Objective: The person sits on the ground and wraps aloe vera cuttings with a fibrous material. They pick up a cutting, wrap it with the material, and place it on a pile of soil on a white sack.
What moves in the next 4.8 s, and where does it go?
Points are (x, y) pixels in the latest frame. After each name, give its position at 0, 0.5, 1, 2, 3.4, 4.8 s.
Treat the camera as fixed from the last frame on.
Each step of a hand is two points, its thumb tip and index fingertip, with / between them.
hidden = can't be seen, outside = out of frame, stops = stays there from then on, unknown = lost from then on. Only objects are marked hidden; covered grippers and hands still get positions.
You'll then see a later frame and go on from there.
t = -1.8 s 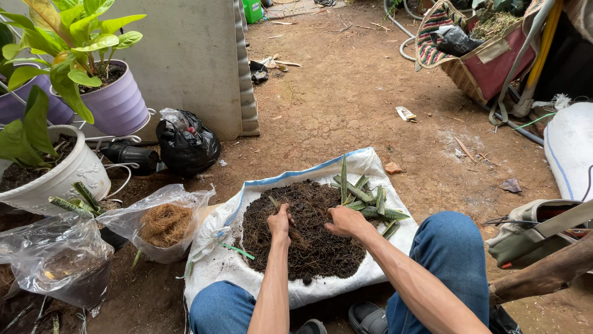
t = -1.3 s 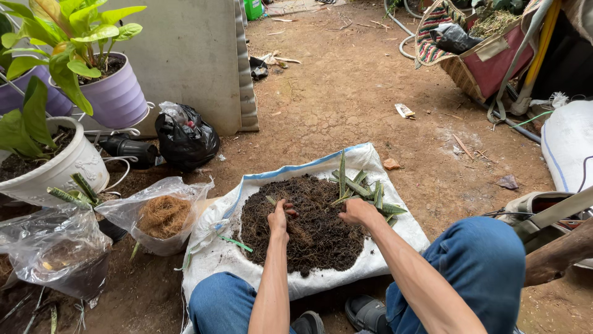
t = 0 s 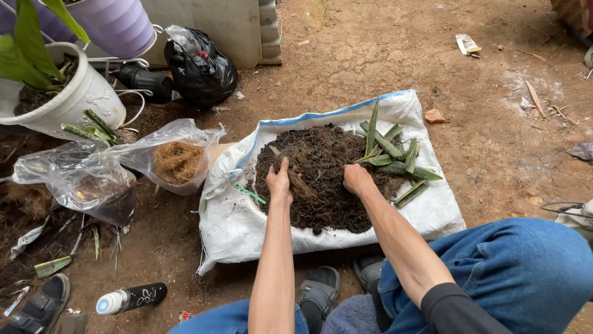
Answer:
green leaf cutting wrapped in fiber and soil: (290, 172) (299, 159) (300, 144) (306, 132) (296, 136) (301, 154)
left hand: (287, 156)/(280, 158) (294, 147)/(285, 155) (292, 127)/(286, 138) (299, 121)/(304, 124) (281, 123)/(299, 129) (317, 145)/(295, 144)
right hand: (345, 176)/(344, 172) (331, 160)/(332, 144) (325, 147)/(321, 136) (307, 133)/(309, 127) (330, 164)/(334, 147) (332, 156)/(331, 146)

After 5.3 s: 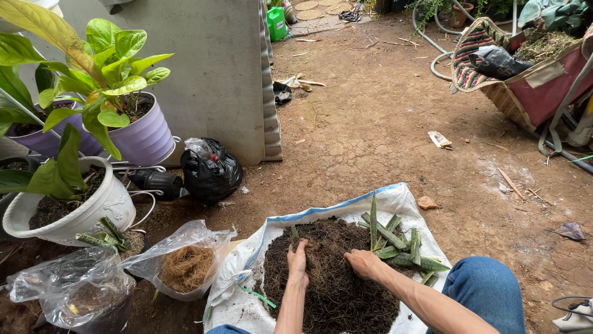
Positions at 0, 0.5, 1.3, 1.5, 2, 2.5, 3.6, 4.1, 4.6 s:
green leaf cutting wrapped in fiber and soil: (299, 247) (295, 253) (317, 240) (313, 243) (307, 245) (338, 235) (346, 210) (325, 225) (336, 234)
left hand: (308, 237)/(307, 238) (304, 235)/(301, 242) (304, 226)/(320, 227) (320, 227)/(318, 238) (313, 230)/(314, 236) (331, 226)/(323, 216) (322, 212)/(324, 206) (288, 236)/(301, 221) (306, 237)/(317, 221)
right hand: (351, 258)/(345, 254) (347, 268)/(337, 262) (326, 233)/(320, 226) (333, 232)/(331, 226) (327, 248)/(332, 244) (333, 221)/(320, 226) (341, 199)/(338, 203) (321, 233)/(328, 214) (325, 230)/(323, 238)

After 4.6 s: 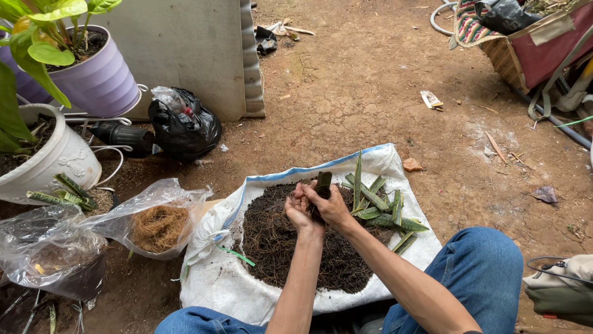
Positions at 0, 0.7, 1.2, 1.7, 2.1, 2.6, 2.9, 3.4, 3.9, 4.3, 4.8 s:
green leaf cutting wrapped in fiber and soil: (319, 195) (321, 190) (319, 188) (317, 193) (319, 193) (324, 191) (322, 191) (329, 184) (327, 183) (315, 185) (313, 186)
left hand: (288, 198)/(300, 181) (296, 201)/(310, 185) (291, 200)/(302, 185) (276, 202)/(286, 188) (290, 201)/(310, 186) (302, 200)/(320, 193) (303, 197)/(321, 193) (304, 190)/(308, 182) (303, 192)/(318, 179) (297, 195)/(314, 186) (299, 196)/(313, 191)
right hand: (307, 190)/(305, 198) (308, 185)/(313, 199) (304, 184)/(307, 194) (306, 191)/(295, 184) (304, 187)/(304, 198) (308, 184)/(312, 200) (308, 185)/(314, 201) (315, 177)/(316, 191) (336, 163)/(324, 184) (311, 175)/(309, 194) (310, 176)/(301, 184)

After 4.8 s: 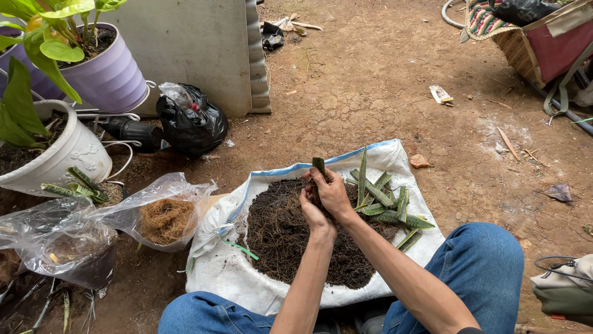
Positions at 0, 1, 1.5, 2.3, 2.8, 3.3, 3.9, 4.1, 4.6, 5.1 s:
green leaf cutting wrapped in fiber and soil: (317, 182) (322, 180) (315, 182) (316, 191) (318, 188) (308, 194) (306, 197) (289, 192) (317, 185) (331, 183)
left hand: (304, 192)/(318, 186) (299, 182)/(319, 177) (319, 183)/(306, 181) (323, 197)/(325, 198) (328, 206)/(308, 184) (308, 193)/(300, 188) (315, 195)/(316, 198) (305, 184)/(303, 193) (310, 195)/(299, 171) (295, 198)/(280, 177)
right hand: (314, 171)/(305, 179) (319, 168)/(310, 184) (333, 173)/(307, 161) (305, 204)/(296, 188) (314, 177)/(305, 180) (300, 199)/(299, 185) (309, 207)/(298, 182) (329, 178)/(311, 162) (309, 190)/(300, 179) (318, 179)/(316, 186)

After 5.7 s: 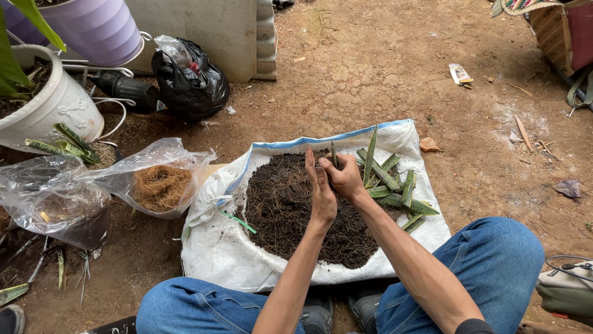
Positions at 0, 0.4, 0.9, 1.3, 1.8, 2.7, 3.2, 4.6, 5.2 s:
green leaf cutting wrapped in fiber and soil: (332, 165) (330, 165) (338, 160) (326, 148) (331, 122) (324, 146) (306, 174) (292, 178) (291, 173)
left hand: (318, 171)/(309, 149) (316, 169)/(314, 149) (324, 169)/(321, 152) (308, 166)/(315, 145) (331, 171)/(342, 166) (317, 169)/(321, 158) (306, 181)/(301, 158) (297, 173)/(291, 161) (298, 172)/(297, 164)
right hand: (321, 161)/(324, 174) (317, 162)/(314, 166) (325, 155)/(325, 165) (312, 141)/(313, 157) (319, 114)/(322, 133) (317, 133)/(315, 145) (296, 169)/(297, 161) (316, 178)/(321, 173) (306, 183)/(305, 178)

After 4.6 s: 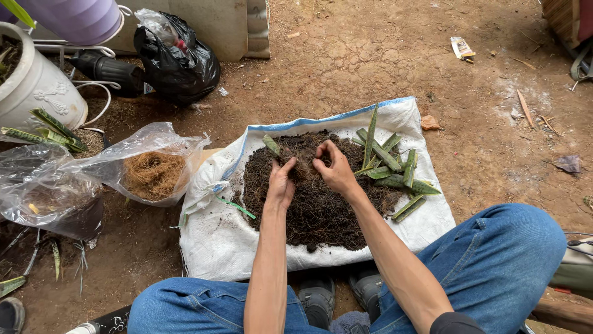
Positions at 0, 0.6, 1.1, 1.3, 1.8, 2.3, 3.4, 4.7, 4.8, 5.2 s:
green leaf cutting wrapped in fiber and soil: (289, 161) (288, 156) (279, 154) (283, 153) (282, 156) (275, 169) (305, 154) (333, 146) stops
left hand: (295, 156)/(288, 144) (296, 155)/(294, 147) (287, 156)/(280, 147) (290, 157)/(287, 144) (277, 152)/(281, 149) (275, 152)/(276, 160) (288, 158)/(310, 155) (322, 160)/(310, 138) (320, 158)/(313, 138) (320, 156)/(321, 138)
right hand: (314, 161)/(319, 156) (304, 167)/(303, 161) (323, 145)/(316, 141) (308, 153)/(311, 149) (289, 170)/(293, 157) (304, 172)/(291, 170) (299, 157)/(313, 139) (318, 144)/(325, 163) stops

